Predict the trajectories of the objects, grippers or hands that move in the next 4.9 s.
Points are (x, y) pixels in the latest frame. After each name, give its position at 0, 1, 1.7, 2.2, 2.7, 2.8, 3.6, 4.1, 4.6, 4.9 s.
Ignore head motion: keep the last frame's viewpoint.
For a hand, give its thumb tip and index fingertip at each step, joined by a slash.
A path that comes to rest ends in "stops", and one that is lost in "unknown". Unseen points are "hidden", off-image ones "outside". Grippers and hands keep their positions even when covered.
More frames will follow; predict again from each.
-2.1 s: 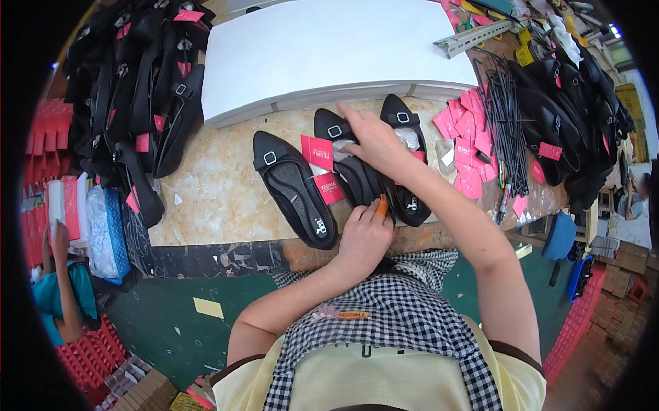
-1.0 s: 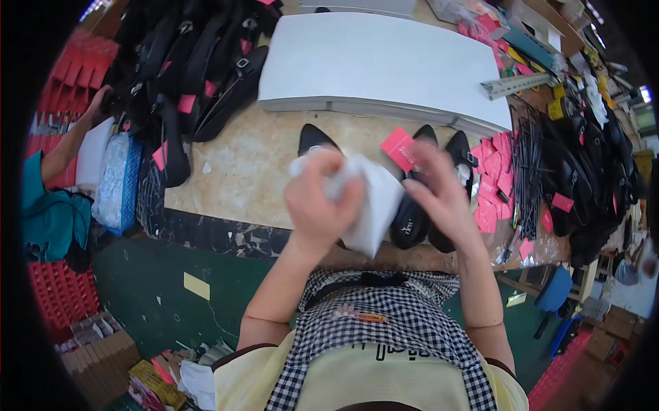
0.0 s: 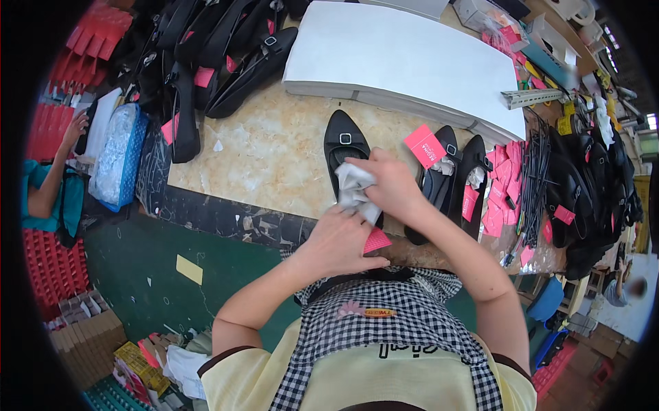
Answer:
black buckle flat shoe: (348, 170) (353, 171) (380, 150) (381, 143) (369, 152) (353, 135) (287, 157) stops
black buckle flat shoe: (435, 183) (435, 183) (435, 183) (435, 183) (435, 183) (435, 183) (408, 181) (401, 149) (379, 149) (362, 157)
white stuffing paper: (444, 166) (444, 166) (444, 166) (444, 166) (444, 166) (444, 166) (425, 160) (414, 125) (400, 125) hidden
white stuffing paper: (356, 190) (346, 154) (379, 128) (384, 121) (370, 131) (356, 126) hidden hidden hidden hidden
black plastic shoe stick: hidden hidden (547, 223) (419, 161) (411, 147) (391, 145) hidden hidden hidden hidden
black plastic shoe stick: hidden hidden hidden hidden hidden hidden hidden (439, 164) (416, 153) hidden
left hand: (381, 265)/(370, 223) (342, 191)/(360, 181) (350, 153)/(392, 160) (349, 151)/(384, 155) (348, 180)/(373, 162) (339, 186)/(361, 169) (399, 185)/(407, 177) (377, 158)/(398, 161) (370, 179)/(387, 167) (349, 148)/(343, 138)
right hand: (371, 175)/(361, 159) (430, 175)/(440, 141) (534, 222)/(531, 214) (436, 209)/(438, 181) (415, 183)/(419, 164) (399, 183)/(406, 163) (530, 220)/(535, 217) (449, 208)/(443, 189) (416, 191)/(424, 173) (524, 195)/(524, 186)

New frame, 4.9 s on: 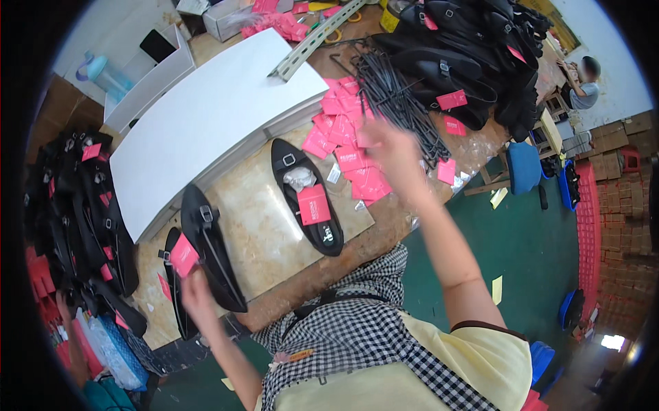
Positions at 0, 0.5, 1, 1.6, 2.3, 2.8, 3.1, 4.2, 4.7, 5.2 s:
black buckle flat shoe: (307, 197) (291, 217) (225, 231) (243, 249) hidden hidden hidden hidden hidden hidden
black buckle flat shoe: hidden hidden hidden hidden hidden hidden hidden (226, 261) (210, 272) (210, 272)
black buckle flat shoe: hidden hidden hidden hidden hidden hidden hidden (295, 199) (252, 236) (252, 236)
black buckle flat shoe: hidden hidden hidden hidden hidden hidden hidden (312, 168) (278, 227) (273, 224)
white stuffing paper: hidden hidden hidden hidden hidden hidden hidden hidden (184, 141) (196, 131)
left hand: (187, 265)/(187, 253) (275, 231)/(284, 215) (225, 253)/(235, 227) (263, 267)/(245, 246) (82, 300)/(79, 301) unknown
right hand: (364, 143)/(361, 132) (427, 127)/(433, 126) (278, 255)/(267, 233) (280, 250)/(266, 226) (345, 205)/(337, 195) (474, 101)/(476, 76) (478, 97)/(485, 76) (349, 185)/(344, 174) (334, 214)/(326, 194) (358, 212)/(357, 183)

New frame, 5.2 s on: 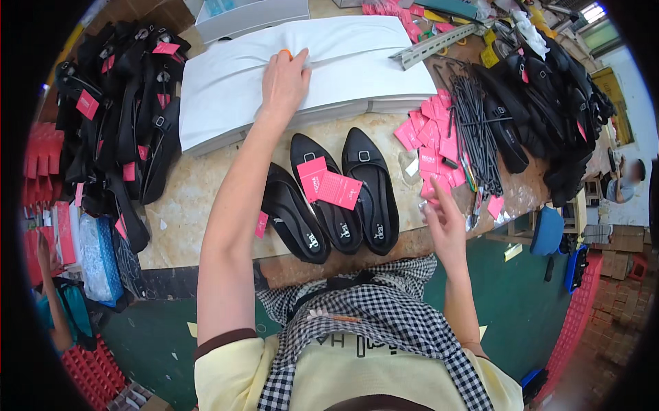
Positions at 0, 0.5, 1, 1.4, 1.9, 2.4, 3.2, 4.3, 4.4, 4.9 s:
black buckle flat shoe: (293, 214) (293, 214) (293, 214) (293, 214) (293, 214) (293, 214) (293, 214) (293, 214) (293, 214) (270, 203)
white stuffing paper: (304, 72) (362, 207) (360, 184) (360, 172) (367, 165) stops
white stuffing paper: hidden hidden hidden (310, 79) (298, 72) (320, 198) (327, 191) (322, 179) stops
white stuffing paper: hidden hidden hidden hidden hidden hidden (291, 74) (342, 233) (295, 215) (284, 202)
left hand: (320, 76)/(312, 63) (358, 203)/(347, 181) (399, 262)/(386, 231) (392, 254)/(384, 228) (310, 81)/(302, 62) (326, 195)/(308, 171) (370, 257)/(347, 224) (315, 217)/(307, 204) (278, 197)/(271, 180) (336, 251)/(328, 251)
right hand: (424, 208)/(431, 184) (382, 225)/(382, 176) (374, 190)/(368, 176) (365, 174)/(376, 146) (409, 196)/(418, 164) (358, 210)/(362, 158) (324, 194)/(322, 167) (340, 215)/(339, 181) (315, 219)/(313, 155) (277, 201)/(269, 195)

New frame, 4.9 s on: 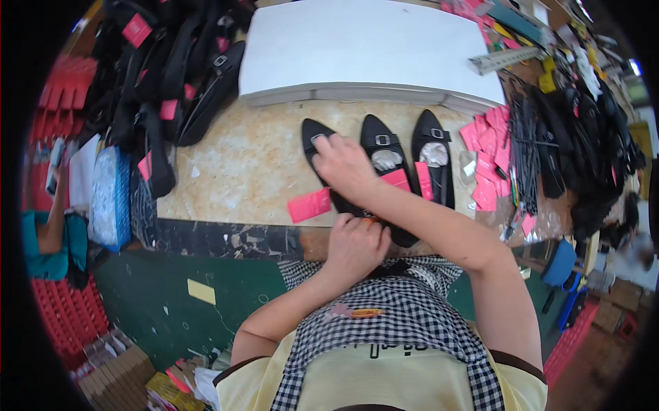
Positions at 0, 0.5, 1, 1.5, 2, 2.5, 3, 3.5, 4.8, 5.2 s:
black buckle flat shoe: (329, 170) (350, 178) (303, 176) (344, 137) (346, 151) (283, 172) (276, 170) stops
black buckle flat shoe: (387, 170) (387, 170) (387, 170) (387, 170) (387, 170) (387, 170) (387, 170) (365, 177) (354, 164) (321, 170)
white stuffing paper: (386, 159) (386, 159) (386, 159) (386, 159) (386, 159) (386, 159) (386, 159) (371, 144) (355, 132) hidden
white stuffing paper: (350, 171) (339, 157) (305, 148) (344, 114) (345, 132) hidden hidden hidden hidden hidden
black plastic shoe stick: hidden hidden hidden (380, 156) (365, 143) hidden hidden hidden (270, 176) (270, 176)
black plastic shoe stick: hidden hidden hidden hidden hidden hidden hidden (513, 132) (377, 150) (348, 166)
left hand: (386, 233)/(376, 232) (338, 213)/(334, 208) (284, 184)/(297, 175) (323, 164)/(344, 145) (338, 200)/(339, 156) (267, 175)/(242, 158) (361, 191)/(346, 163) (330, 174)/(361, 184) (330, 185)/(357, 168) (348, 180)/(332, 160)
right hand: (335, 169)/(327, 162) (395, 139)/(398, 117) (536, 133)/(529, 131) (407, 200)/(404, 165) (390, 181)/(392, 161) (507, 113)/(513, 120) (552, 133)/(551, 132) (524, 165)/(518, 156) (394, 178)/(391, 161) (518, 166)/(519, 173)

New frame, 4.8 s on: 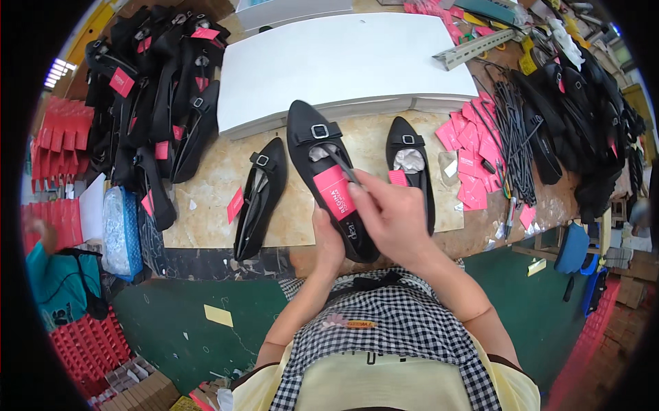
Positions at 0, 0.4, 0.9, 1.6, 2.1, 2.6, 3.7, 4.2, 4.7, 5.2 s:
black buckle flat shoe: (332, 182) (301, 192) (294, 205) (294, 205) (294, 205) (304, 190) hidden hidden hidden hidden
black buckle flat shoe: (410, 175) (410, 175) (402, 210) (341, 164) (344, 180) (329, 217) hidden hidden hidden hidden
black buckle flat shoe: hidden hidden hidden hidden hidden hidden (597, 186) (481, 152) (363, 165) (256, 209)
black buckle flat shoe: hidden hidden hidden hidden hidden hidden hidden hidden (546, 120) (540, 156)
white stuffing paper: (409, 160) (409, 160) (411, 186) (338, 141) (339, 153) hidden hidden hidden hidden hidden
black plastic shoe stick: (343, 167) (318, 186) (294, 206) (294, 206) (294, 206) hidden hidden hidden hidden hidden
black plastic shoe stick: hidden hidden (488, 130) (374, 186) (365, 168) hidden hidden hidden hidden hidden
left hand: (307, 205)/(336, 186) (321, 200)/(306, 182) (376, 200)/(386, 203) (332, 184)/(337, 167) (347, 208)/(350, 184) (306, 218)/(284, 194) (160, 116)/(153, 114) (487, 156)/(479, 147) (361, 159)/(368, 173) (260, 191)/(248, 177)
right hand: (358, 193)/(355, 176) (504, 157)/(507, 165) (499, 164)/(503, 169) (392, 226)/(384, 198) (371, 191)/(373, 172) (426, 197)/(420, 180) (587, 189)/(597, 195) (532, 153)/(532, 140) (560, 133)/(556, 120) (546, 182)/(541, 172)

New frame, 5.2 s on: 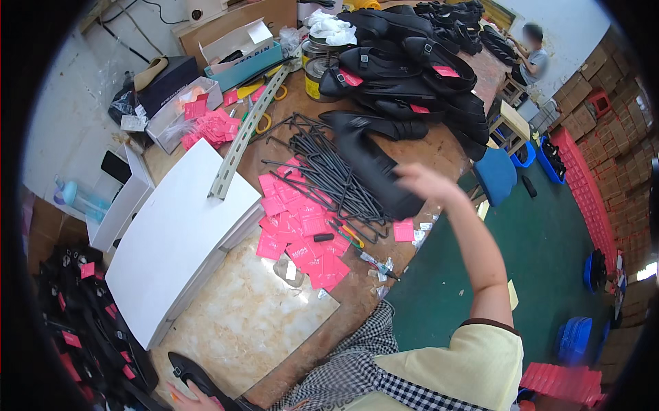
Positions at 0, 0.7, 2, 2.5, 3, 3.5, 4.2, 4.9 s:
black buckle flat shoe: (373, 170) (237, 341) (227, 357) stops
black buckle flat shoe: hidden hidden (248, 320) (272, 299) (227, 303) (227, 303) (257, 311) (268, 306)
black buckle flat shoe: hidden hidden (395, 167) (392, 181) stops
white stuffing paper: hidden hidden (172, 248) (168, 252) (262, 322) (271, 293) (245, 298) (241, 302)
marker pen: (379, 266) (379, 266) (379, 266) (379, 266) (379, 266) (379, 266) (379, 266) (260, 299)
left hand: (194, 373)/(183, 367) (239, 364)/(219, 346) (296, 364)/(284, 355) (168, 258)/(155, 240) (308, 375)/(299, 368) (280, 330)/(277, 320) (309, 343)/(301, 340) (244, 293)/(227, 269)
right hand: (392, 191)/(385, 181) (340, 282)/(325, 263) (412, 149)/(412, 139) (302, 307)/(291, 291) (287, 316)/(277, 296) (276, 308)/(260, 281) (259, 296)/(247, 269) (251, 295)/(249, 288)

